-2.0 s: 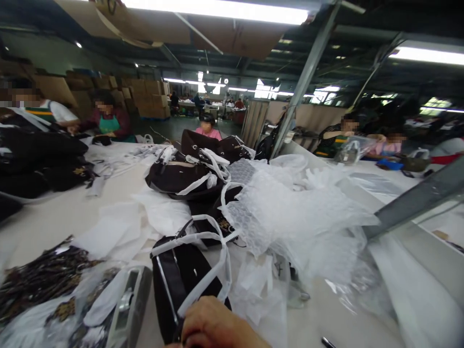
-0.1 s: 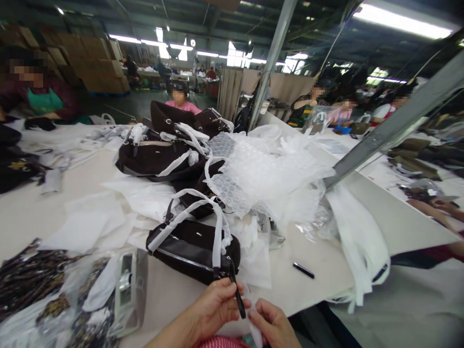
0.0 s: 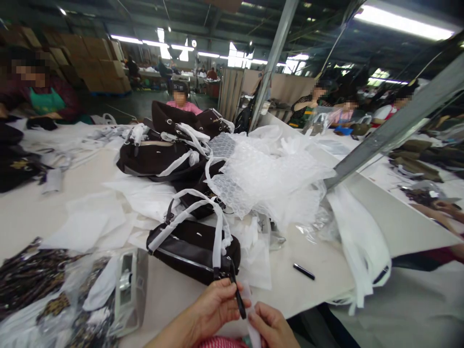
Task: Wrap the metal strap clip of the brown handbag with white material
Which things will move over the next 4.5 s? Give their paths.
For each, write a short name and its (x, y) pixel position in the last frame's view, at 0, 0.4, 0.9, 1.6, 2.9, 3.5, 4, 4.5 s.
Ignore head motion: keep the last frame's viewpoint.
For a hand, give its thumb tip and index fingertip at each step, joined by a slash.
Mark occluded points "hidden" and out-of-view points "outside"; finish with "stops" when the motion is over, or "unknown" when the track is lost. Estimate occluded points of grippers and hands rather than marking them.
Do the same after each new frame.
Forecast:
dark brown handbag with white-wrapped handles: (194, 246) (193, 252) (196, 256) (203, 264) (202, 264) (202, 260) stops
white wrapping strip: (252, 326) (247, 327) hidden hidden (212, 321) (206, 327) (221, 347) outside
left hand: (240, 286)/(240, 288) (240, 295)/(240, 301) unknown
right hand: (247, 312)/(255, 330) (253, 285)/(248, 289) (231, 286)/(227, 294) (229, 304)/(232, 314) (217, 288)/(216, 298) (216, 286)/(204, 285) (215, 287)/(202, 288) (214, 291)/(209, 297)

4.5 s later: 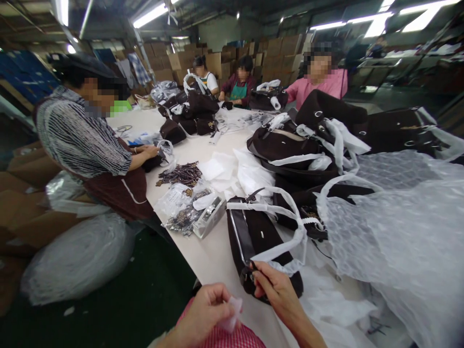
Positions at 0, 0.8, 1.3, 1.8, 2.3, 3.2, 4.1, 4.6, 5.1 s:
dark brown handbag with white-wrapped handles: (261, 242) (262, 243) (263, 242) (263, 243) (263, 242) (263, 247) (259, 246) (256, 247) (254, 248)
white wrapping strip: (232, 313) (232, 285) (234, 289) (235, 294) (224, 306) (225, 311) (222, 313) (218, 308) (223, 307)
left hand: (237, 310)/(234, 312) (233, 288)/(233, 292) (236, 293)/(237, 298) (240, 302)/(238, 301) (239, 301)/(240, 301) (240, 304)/(238, 310) (242, 302)/(237, 305) (235, 296)/(231, 300) (237, 296)/(227, 299)
right hand: (253, 270)/(246, 269) (251, 281)/(244, 286) (251, 283)/(252, 297) (252, 286)/(256, 302) (249, 289)/(254, 300) (254, 289)/(245, 292) (245, 289)/(236, 273) (247, 300)/(232, 278) (242, 299)/(234, 285)

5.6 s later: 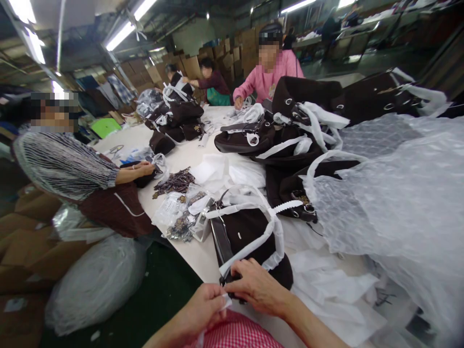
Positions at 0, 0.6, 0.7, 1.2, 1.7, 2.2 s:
white wrapping strip: (221, 304) (218, 293) (219, 291) (219, 294) stops
left hand: (231, 298)/(225, 307) (221, 294)/(219, 301) (221, 293)/(218, 300) (225, 290)/(223, 299) (223, 290)/(226, 297) (234, 288)/(224, 297)
right hand: (233, 294)/(225, 293) (231, 297)/(228, 293) (233, 294)/(228, 291) (229, 292)/(228, 289) (233, 289)/(225, 288) (236, 288)/(230, 279)

